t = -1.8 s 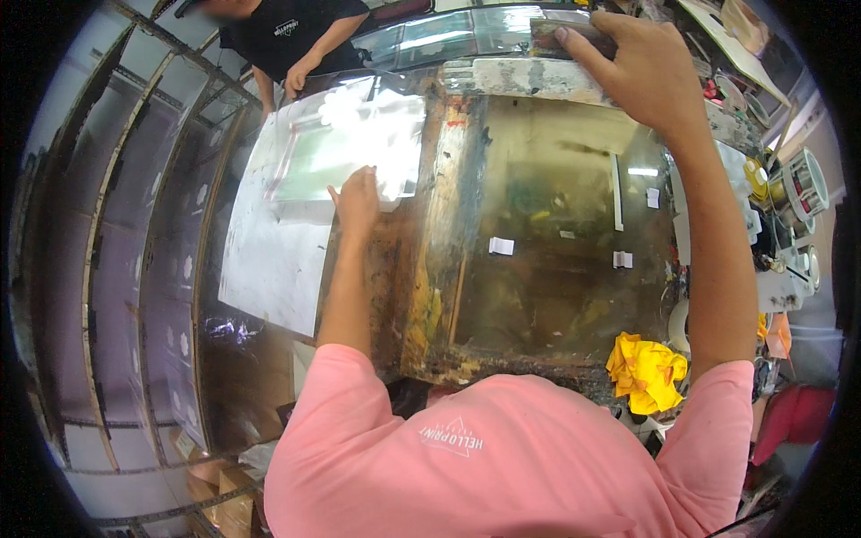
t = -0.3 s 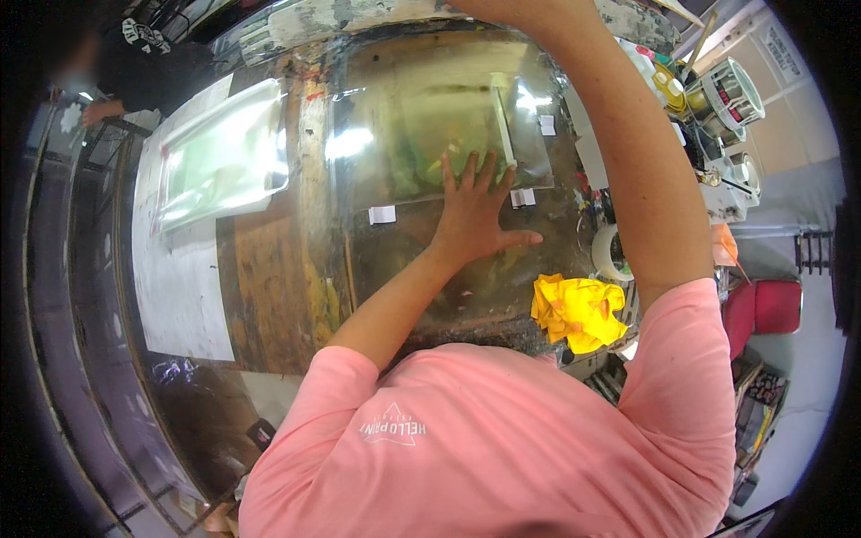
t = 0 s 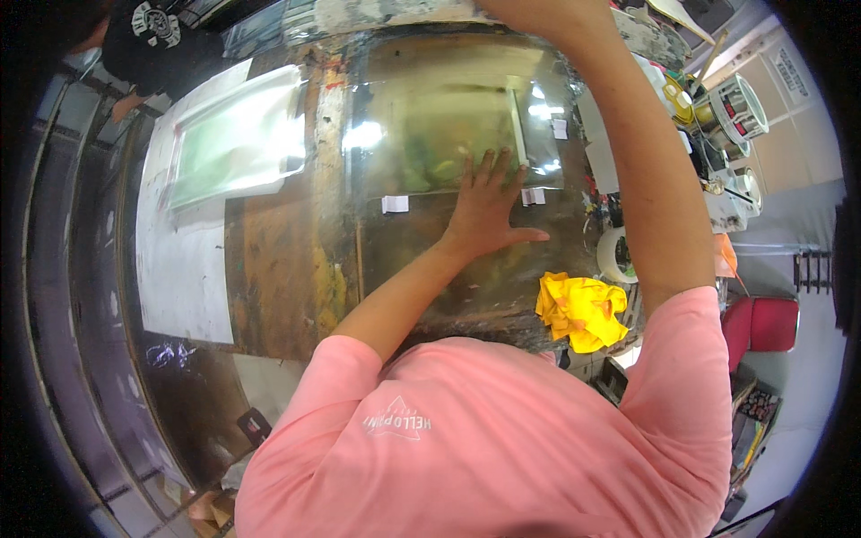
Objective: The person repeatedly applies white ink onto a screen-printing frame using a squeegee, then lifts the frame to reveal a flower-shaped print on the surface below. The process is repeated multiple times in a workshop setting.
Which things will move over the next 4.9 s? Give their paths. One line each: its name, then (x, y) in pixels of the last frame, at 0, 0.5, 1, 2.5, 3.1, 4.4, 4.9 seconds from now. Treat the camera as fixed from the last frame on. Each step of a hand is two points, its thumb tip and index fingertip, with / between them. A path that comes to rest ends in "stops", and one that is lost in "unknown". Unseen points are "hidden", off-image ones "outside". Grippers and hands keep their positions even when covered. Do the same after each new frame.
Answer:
screen-printing frame: (404, 11) (411, 14) (463, 103) (463, 107) (472, 67) outside outside
wooden squeegee: hidden hidden (456, 146) (454, 117) (458, 52) outside outside
clear plastic sheet: (455, 139) (450, 145) (450, 145) (450, 145) (450, 145) (231, 116) (139, 109)
left hand: (544, 240)/(522, 165) (517, 188)/(478, 142) (426, 193)/(381, 152) (426, 224)/(362, 174) (388, 146)/(333, 114) (209, 162)/(168, 167) (275, 161)/(269, 162)
right hand: outside outside (456, 151)/(476, 131) (454, 127)/(472, 113) (453, 54)/(488, 36) outside outside

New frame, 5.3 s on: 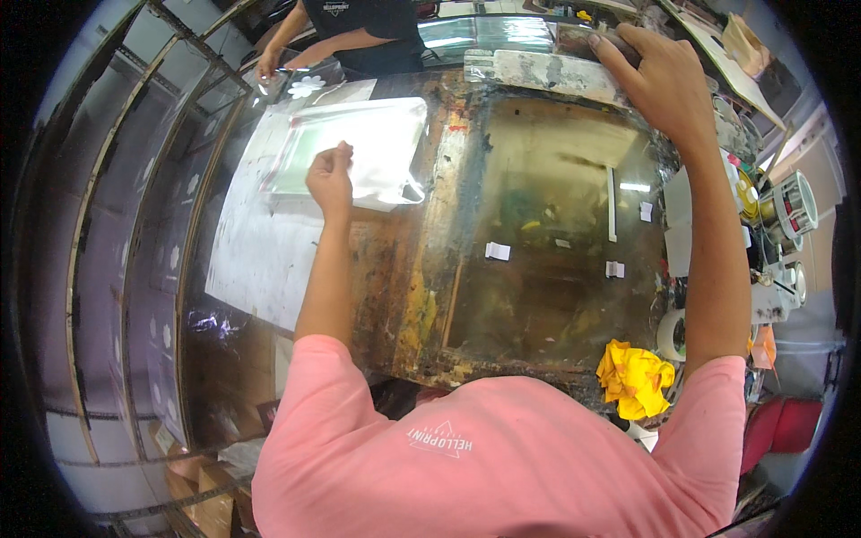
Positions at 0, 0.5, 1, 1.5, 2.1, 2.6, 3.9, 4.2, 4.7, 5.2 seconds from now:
screen-printing frame: (572, 70) (580, 77) (570, 73) (568, 68) (566, 78) (566, 86) (568, 181) (569, 179) (571, 175) (590, 144)
wooden squeegee: (587, 40) (586, 47) (582, 44) hidden hidden hidden (558, 207) (558, 132) (561, 217) (585, 125)
clear plastic sheet: (352, 148) (519, 164) (521, 167) (562, 176) (570, 199) (568, 202) hidden hidden hidden (573, 210)
left hand: (343, 141)/(347, 147) (545, 212)/(546, 200) (392, 160)/(350, 158) (555, 257)/(561, 195) (615, 309)/(598, 240) (613, 306)/(595, 239) (513, 285)/(476, 234) (516, 284)/(475, 221) (515, 277)/(474, 218) (531, 201)/(458, 142)
right hand: (598, 45)/(620, 37) (599, 47)/(632, 63) (597, 46)/(631, 66) (593, 44)/(623, 57) (595, 35)/(621, 50) (594, 37)/(625, 54) (559, 222)/(566, 204) (558, 139)/(567, 130) (561, 231)/(575, 213) (588, 129)/(613, 121)

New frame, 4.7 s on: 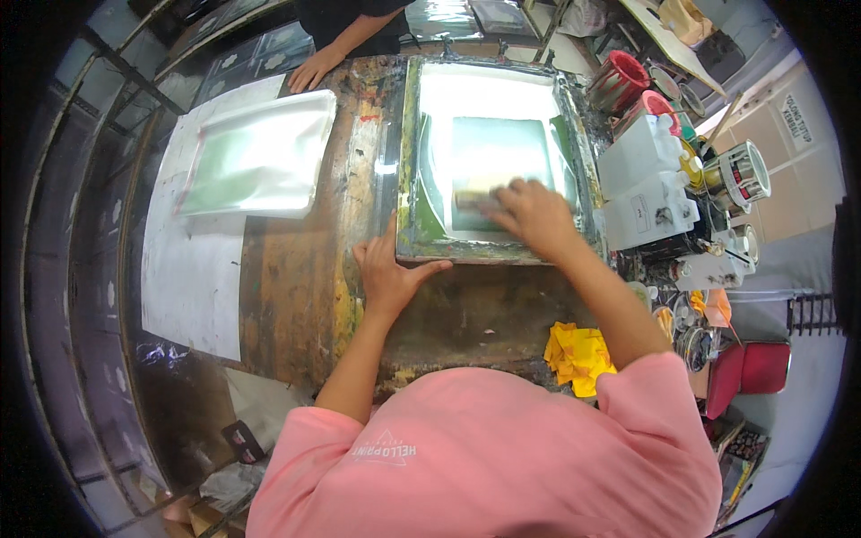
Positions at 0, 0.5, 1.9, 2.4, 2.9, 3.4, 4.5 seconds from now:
screen-printing frame: (495, 156) (515, 127) (480, 60) (486, 51) (506, 64) (487, 59) (493, 162)
wooden squeegee: (487, 202) (508, 107) (515, 26) (511, 15) hidden hidden (487, 247)
clear plastic sheet: hidden hidden hidden (260, 159) (456, 176) (477, 185) hidden
left hand: (445, 270)/(393, 214) (450, 196)/(365, 138) (278, 188)/(255, 167) (277, 171)/(277, 171) (520, 272)/(505, 203) (544, 287)/(531, 216) (443, 273)/(397, 224)
right hand: (489, 217)/(502, 196) (512, 111)/(541, 100) (531, 21)/(559, 17) (526, 21)/(551, 16) (521, 17)/(556, 34) (522, 4)/(553, 15) (486, 259)/(497, 240)

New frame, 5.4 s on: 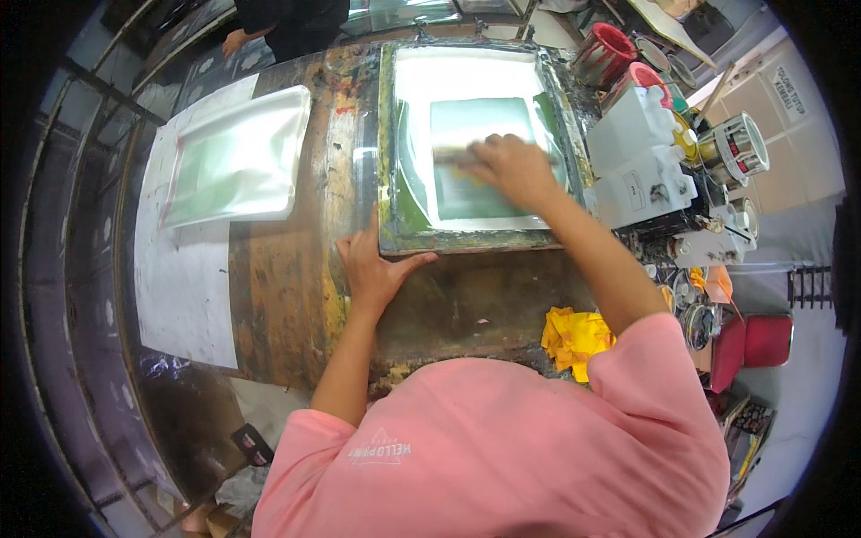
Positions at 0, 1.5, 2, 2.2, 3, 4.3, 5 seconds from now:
screen-printing frame: (476, 145) (457, 39) (447, 43) (447, 35) (483, 41) (480, 15) (473, 26)
wooden squeegee: (468, 156) outside (481, 1) outside (481, 2) hidden hidden
clear plastic sheet: hidden (396, 144) (287, 116) (299, 114) (299, 114) hidden hidden
clear plastic sheet: hidden hidden hidden (228, 168) (423, 159) (461, 158) (464, 161)
left hand: (432, 260)/(374, 205) (290, 159)/(271, 132) (230, 169)/(194, 155) (268, 195)/(250, 174) (491, 240)/(464, 178) (543, 266)/(528, 197) (542, 262)/(516, 189)
right hand: (466, 169)/(479, 153) outside (493, 6)/outside (490, 2)/outside (477, 0)/outside outside outside

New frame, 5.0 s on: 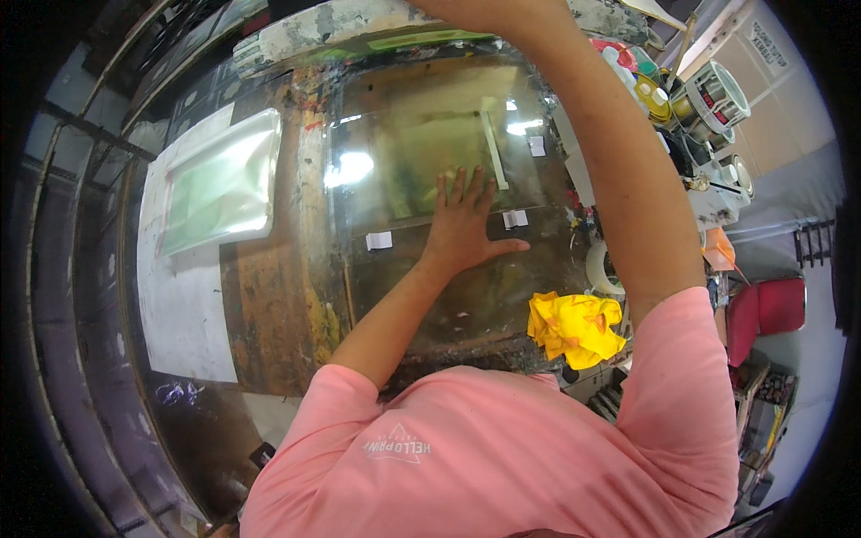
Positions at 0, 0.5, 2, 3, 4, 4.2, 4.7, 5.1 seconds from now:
screen-printing frame: (390, 24) (391, 33) (405, 63) (439, 138) (427, 90) (405, 40) (381, 26) (373, 28)
wooden squeegee: hidden hidden hidden (419, 86) (402, 64) outside outside outside
clear plastic sheet: (433, 159) (435, 164) (429, 174) (429, 174) (429, 174) (434, 161) (358, 135) (246, 137)
left hand: (523, 249)/(488, 179) (522, 249)/(484, 176) (385, 148)/(335, 124) (413, 267)/(350, 215) (394, 200)/(325, 164) (415, 244)/(356, 205) (292, 174)/(271, 154) (232, 183)/(199, 178)
right hand: outside outside (396, 16)/(448, 7) (417, 94)/(424, 85) (399, 68)/(438, 51) outside outside outside

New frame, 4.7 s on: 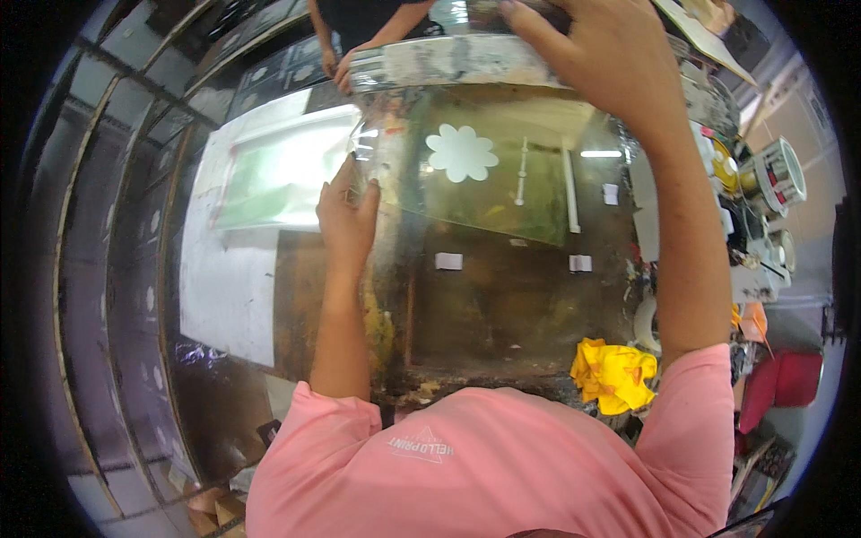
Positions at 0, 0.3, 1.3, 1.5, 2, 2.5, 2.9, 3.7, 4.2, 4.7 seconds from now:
screen-printing frame: (504, 61) (490, 57) (498, 69) (506, 67) (504, 73) (486, 73) (523, 170) (521, 170) (525, 171) (530, 125)
wooden squeegee: (504, 13) (512, 18) hidden hidden hidden hidden (519, 230) (501, 101) (517, 240) (513, 90)
clear plastic sheet: (460, 164) (330, 134) (363, 62) (363, 62) hidden hidden hidden hidden hidden hidden
clear plastic sheet: hidden hidden (437, 177) (508, 186) (511, 195) stops
left hand: (372, 179)/(351, 153) (302, 171)/(266, 159) (496, 257)/(469, 205) (560, 273)/(538, 205) (579, 289)/(564, 220) (550, 235)/(516, 177) (470, 270)/(425, 228) (476, 290)/(420, 226) (472, 278)/(421, 225) (470, 244)/(409, 191)
right hand: (516, 11)/(565, 27) (521, 19)/(550, 11) (514, 23)/(558, 29) (515, 26)/(556, 33) (514, 8)/(558, 22) (516, 21)/(560, 25) (517, 243)/(534, 225) (500, 111)/(510, 103) (517, 248)/(536, 229) (514, 95)/(548, 73)

